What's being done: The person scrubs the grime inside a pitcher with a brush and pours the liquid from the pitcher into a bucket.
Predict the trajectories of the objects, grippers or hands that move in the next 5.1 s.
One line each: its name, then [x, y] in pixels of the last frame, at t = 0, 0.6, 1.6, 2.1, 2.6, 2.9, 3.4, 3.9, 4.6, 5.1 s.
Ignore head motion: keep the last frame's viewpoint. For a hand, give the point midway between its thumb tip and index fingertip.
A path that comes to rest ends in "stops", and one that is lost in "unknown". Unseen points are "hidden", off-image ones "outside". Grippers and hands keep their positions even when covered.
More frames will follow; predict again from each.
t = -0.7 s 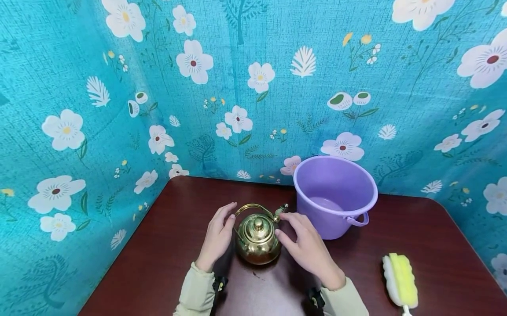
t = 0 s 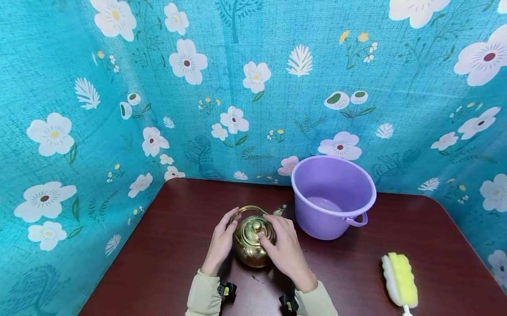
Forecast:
gold teapot lid with knob: [255, 230] [255, 231] [255, 231] [256, 231] [256, 231] [257, 231] [257, 230] [260, 230] [268, 231] [281, 235]
right hand: [265, 226] [260, 229] [259, 228] [259, 228] [260, 228] [261, 227] [262, 227] [264, 227] [272, 229] [286, 232]

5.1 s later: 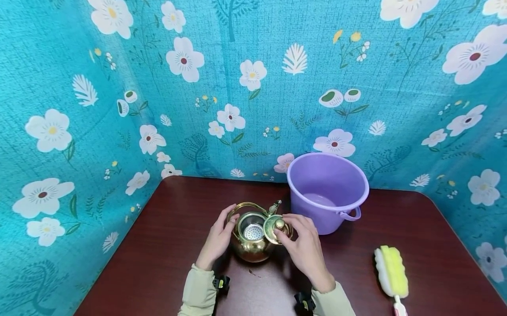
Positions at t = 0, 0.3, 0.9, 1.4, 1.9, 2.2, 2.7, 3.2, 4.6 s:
gold teapot lid with knob: [277, 229] [283, 231] [293, 233] [293, 238] [294, 243] [293, 246] [291, 249] stops
right hand: [282, 227] [289, 229] [299, 231] [299, 236] [299, 243] [298, 245] [297, 246] [297, 249] [298, 252]

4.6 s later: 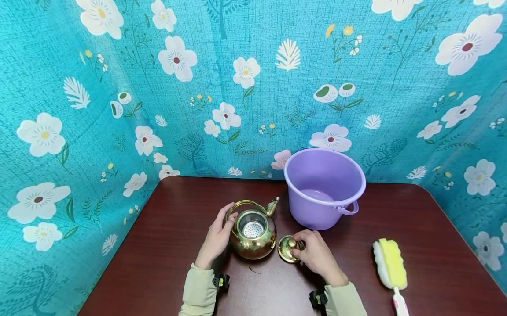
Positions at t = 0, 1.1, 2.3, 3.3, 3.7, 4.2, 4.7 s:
right hand: [297, 248] [281, 236] [260, 239] stops

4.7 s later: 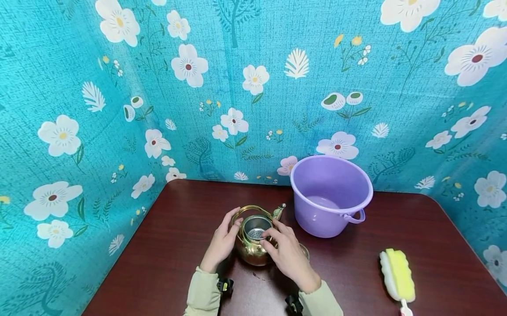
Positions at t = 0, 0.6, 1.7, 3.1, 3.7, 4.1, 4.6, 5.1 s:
steel tea strainer basket: [257, 229] [257, 229] [256, 230] [258, 226] [261, 225] [264, 225] [271, 225] [278, 226]
right hand: [265, 242] [265, 241] [264, 242] [267, 239] [269, 240] [272, 241] [278, 241] [286, 242]

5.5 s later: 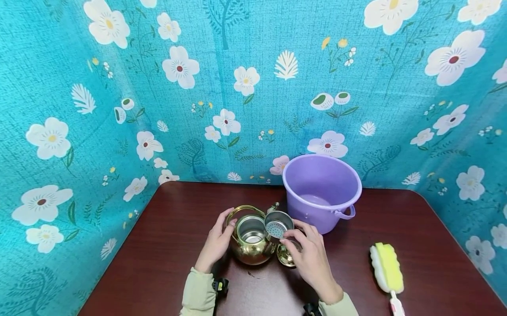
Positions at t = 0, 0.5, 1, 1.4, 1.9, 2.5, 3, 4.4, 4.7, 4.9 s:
steel tea strainer basket: [279, 225] [290, 227] [303, 231] [311, 236] [319, 241] [324, 247] [325, 252] [327, 256] stops
right hand: [287, 240] [299, 242] [311, 246] [320, 250] [328, 255] [333, 261] [333, 263] [336, 271] stops

